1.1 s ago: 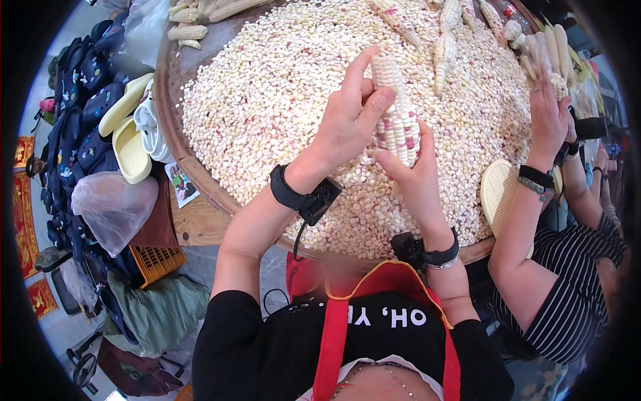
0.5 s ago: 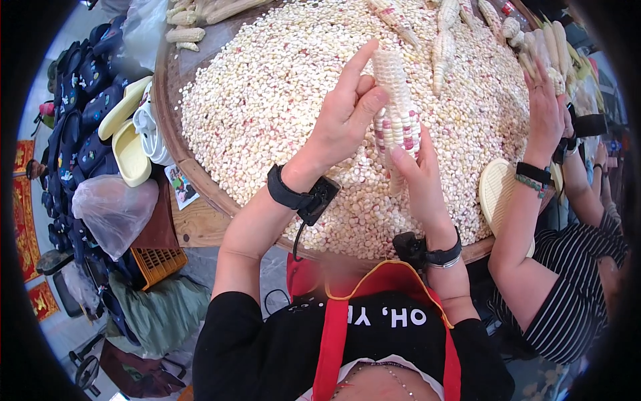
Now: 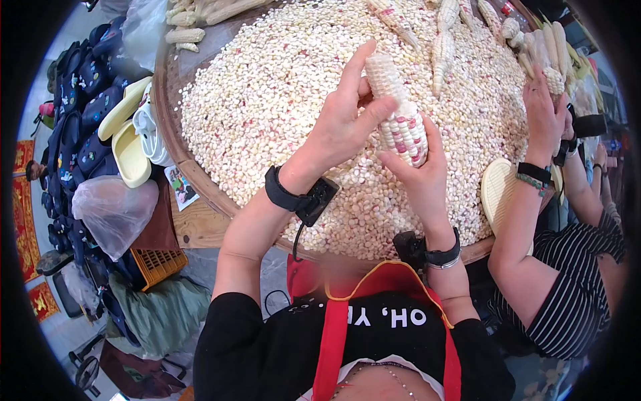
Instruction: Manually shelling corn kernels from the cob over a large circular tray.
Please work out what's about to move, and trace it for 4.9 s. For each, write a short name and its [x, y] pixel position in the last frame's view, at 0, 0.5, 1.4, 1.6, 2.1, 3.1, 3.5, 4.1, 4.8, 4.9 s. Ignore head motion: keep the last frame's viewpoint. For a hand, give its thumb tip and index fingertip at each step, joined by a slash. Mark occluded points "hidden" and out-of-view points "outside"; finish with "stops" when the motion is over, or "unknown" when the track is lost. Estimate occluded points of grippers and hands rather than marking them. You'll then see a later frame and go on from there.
white corn cob with pink kernels: [397, 109] [397, 110] [399, 110] [397, 111] [394, 113] [393, 117] [390, 116] [384, 106] [377, 104] [378, 105]
left hand: [393, 104]/[362, 47] [400, 111]/[360, 49] [398, 123]/[400, 75] [394, 119]/[401, 96] [389, 106]/[392, 84] [394, 109]/[395, 91] [380, 93]/[383, 83] [363, 75]/[364, 62] [368, 78]/[356, 59] [371, 79]/[359, 59]
right hand: [380, 154]/[407, 116] [381, 154]/[415, 114] [386, 147]/[422, 109] [385, 149]/[421, 109] [380, 152]/[415, 109] [386, 150]/[414, 109] [382, 151]/[413, 110] [402, 143]/[414, 134] [399, 144]/[411, 139] [399, 145]/[411, 140]

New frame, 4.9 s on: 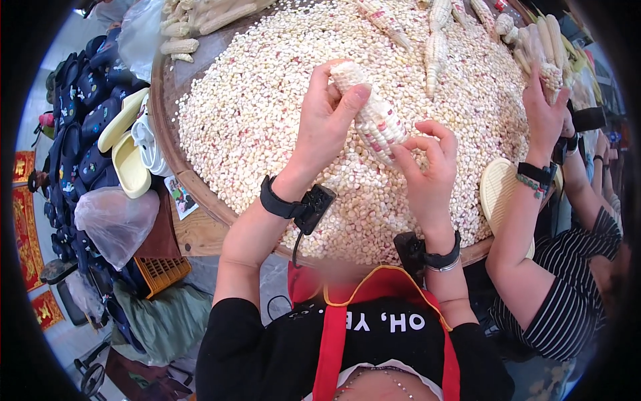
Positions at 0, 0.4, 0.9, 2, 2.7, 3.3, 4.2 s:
left hand: [362, 85]/[350, 65] [345, 75]/[338, 59] [360, 87]/[343, 61] [368, 96]/[351, 65] [369, 97]/[349, 65] [366, 94]/[348, 64] [370, 80]/[348, 51]
right hand: [393, 150]/[405, 145] [400, 151]/[412, 147] [398, 149]/[410, 143] [407, 155]/[411, 150] [408, 155]/[413, 151] [409, 155]/[415, 151] [430, 156]/[438, 150]

